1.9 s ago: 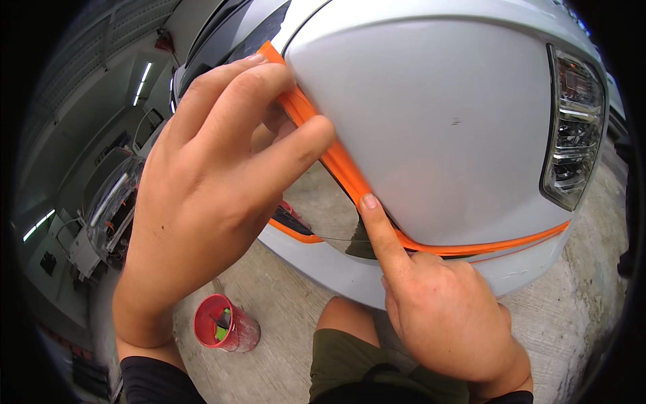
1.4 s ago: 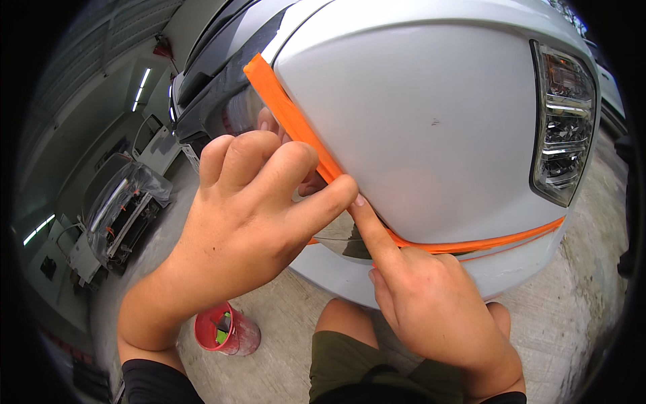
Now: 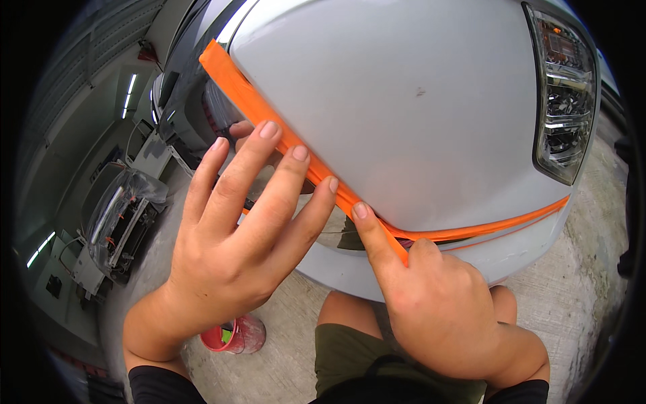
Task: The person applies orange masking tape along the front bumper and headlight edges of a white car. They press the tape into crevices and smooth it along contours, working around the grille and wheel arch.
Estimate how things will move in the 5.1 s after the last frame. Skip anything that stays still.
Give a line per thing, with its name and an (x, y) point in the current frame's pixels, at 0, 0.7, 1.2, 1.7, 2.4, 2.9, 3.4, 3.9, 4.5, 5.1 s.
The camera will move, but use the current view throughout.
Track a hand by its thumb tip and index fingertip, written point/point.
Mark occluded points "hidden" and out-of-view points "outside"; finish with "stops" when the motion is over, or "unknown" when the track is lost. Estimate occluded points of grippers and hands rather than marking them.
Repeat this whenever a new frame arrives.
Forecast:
roll of orange masking tape: (403, 257) (408, 257) (412, 257) (420, 261) (418, 259) (418, 259) (426, 258) (434, 256) (437, 257) (444, 309)
left hand: (273, 223)/(319, 191) (297, 226)/(334, 204) (255, 205)/(306, 177) (322, 231)/(344, 215) (312, 239)/(352, 217) (319, 235)/(349, 213) (355, 249)/(370, 231) (365, 248)/(379, 233) (371, 240)/(376, 242) (373, 271)/(387, 246)
right hand: (399, 280)/(364, 214) (387, 271)/(372, 223) (384, 272)/(370, 224) (405, 278)/(381, 234) (409, 280)/(385, 228) (399, 278)/(381, 226) (398, 272)/(393, 237) (401, 258)/(407, 238) (460, 229)/(457, 231) (449, 305)/(448, 288)

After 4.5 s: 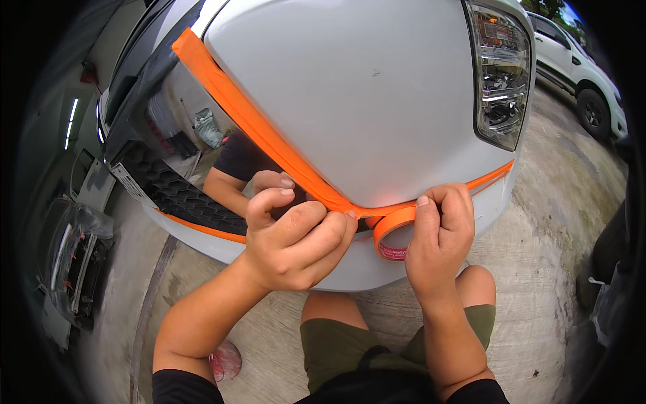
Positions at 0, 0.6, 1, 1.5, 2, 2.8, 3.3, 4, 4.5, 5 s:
roll of orange masking tape: (400, 231) (418, 280) (407, 281) (377, 293) (347, 318) (371, 326) (361, 341) hidden hidden hidden
left hand: (334, 227)/(339, 226) (339, 259)/(349, 230) (380, 310)/(375, 274) (371, 318)/(362, 300) (333, 338)/(329, 325) (368, 326)/(363, 325) (350, 357)/(354, 359) unknown
right hand: (417, 201)/(414, 203) (422, 275)/(417, 260) (422, 285)/(407, 266) (375, 322)/(358, 292) (344, 345)/(323, 317) (368, 338)/(357, 317) (354, 373)/(334, 345) unknown

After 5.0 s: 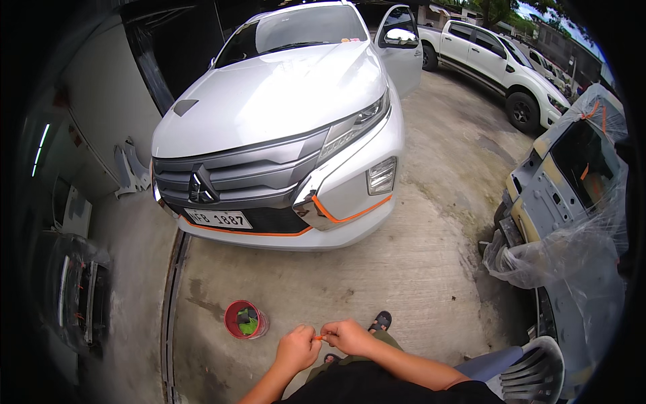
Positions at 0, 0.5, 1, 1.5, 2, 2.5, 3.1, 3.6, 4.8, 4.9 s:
roll of orange masking tape: (322, 336) (389, 299) (433, 268) (409, 270) (303, 250) (309, 227) (324, 204) (340, 182) (337, 158) (334, 157)
left hand: (317, 339)/(312, 339) (380, 307)/(373, 305) (361, 303)/(350, 309) (275, 346)/(264, 349) (296, 245)/(297, 239) (311, 216)/(306, 216) (316, 188)/(313, 188) (314, 187)/(315, 172) (321, 199)/(317, 200) (316, 201)/(313, 202)
right hand: (323, 337)/(322, 334) (386, 300)/(387, 300) (431, 266)/(431, 269) (407, 265)/(406, 267) (301, 251)/(300, 240) (307, 227)/(313, 217) (316, 207)/(319, 209) (328, 192)/(333, 190) (341, 175)/(333, 164) (335, 176)/(325, 164)

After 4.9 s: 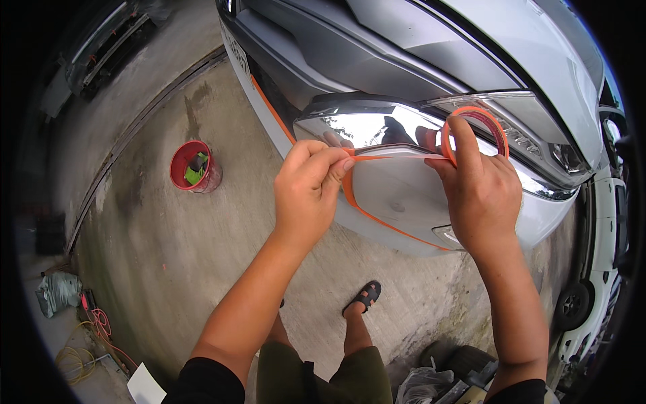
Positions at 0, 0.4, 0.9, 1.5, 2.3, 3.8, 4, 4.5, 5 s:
roll of orange masking tape: (474, 138) (473, 136) (470, 133) (466, 133) (466, 130) (464, 140) stops
left hand: (350, 160)/(344, 153) (353, 154)/(344, 151) (346, 155)/(341, 150) (345, 159)/(338, 156) (346, 158)/(338, 158) (348, 158)/(336, 150) (339, 159)/(330, 149) (336, 159)/(323, 151) (345, 152)/(351, 129)
right hand: (434, 165)/(447, 126) (440, 154)/(439, 148) (428, 142)/(434, 144) (422, 139)/(425, 133) (417, 138)/(426, 137) (411, 145)/(424, 148) (412, 143)/(422, 146) (412, 143)/(422, 146) (402, 160)/(417, 163)

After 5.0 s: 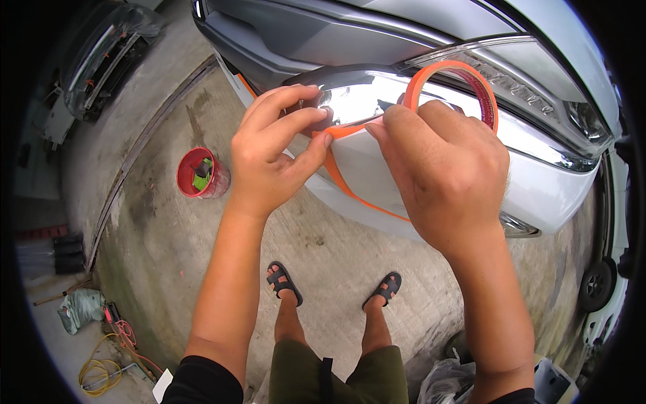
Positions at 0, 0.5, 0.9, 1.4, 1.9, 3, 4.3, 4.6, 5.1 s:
roll of orange masking tape: (451, 104) (455, 96) (463, 108) (461, 131) (463, 139) (432, 137) (441, 135) (442, 138) (446, 141)
left hand: (324, 137)/(323, 111) (322, 136)/(321, 112) (326, 135)/(322, 113) (329, 136)/(320, 116) (337, 135)/(323, 121) (303, 141)/(312, 115) (348, 115)/(337, 104) (354, 115)/(350, 102) (358, 112)/(365, 94)
right hand: (382, 136)/(400, 139) (386, 128)/(411, 131) (400, 130)/(420, 133) (405, 150)/(418, 157) (399, 132)/(413, 136) (371, 125)/(392, 128) (394, 125)/(397, 129) stops

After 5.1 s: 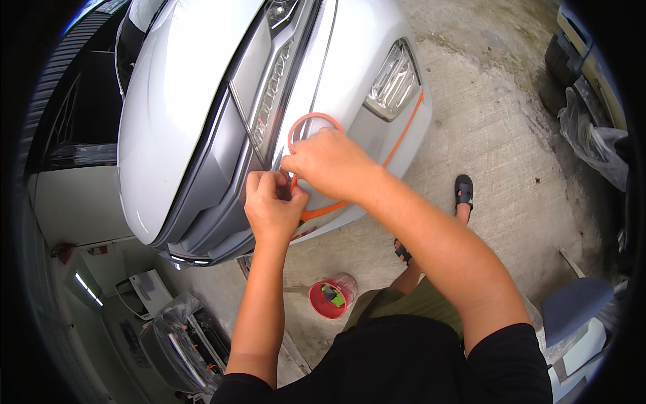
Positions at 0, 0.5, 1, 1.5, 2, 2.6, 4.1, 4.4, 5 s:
roll of orange masking tape: (315, 137) (313, 137) (313, 138) (324, 131) (329, 134) (330, 138) (333, 133) (336, 129) (337, 113)
left hand: (294, 188)/(283, 185) (300, 210)/(285, 197) (291, 186)/(282, 183) (292, 182)/(283, 183) (293, 185)/(285, 183) (295, 185)/(289, 183) (300, 169)/(291, 159) stops
right hand: (301, 173)/(302, 171) (302, 170)/(300, 166) (302, 173)/(299, 167) (310, 167)/(310, 164) (309, 172)/(313, 168) (305, 171)/(306, 167) (313, 167)/(312, 162) (329, 155)/(311, 137) (321, 145)/(319, 142)

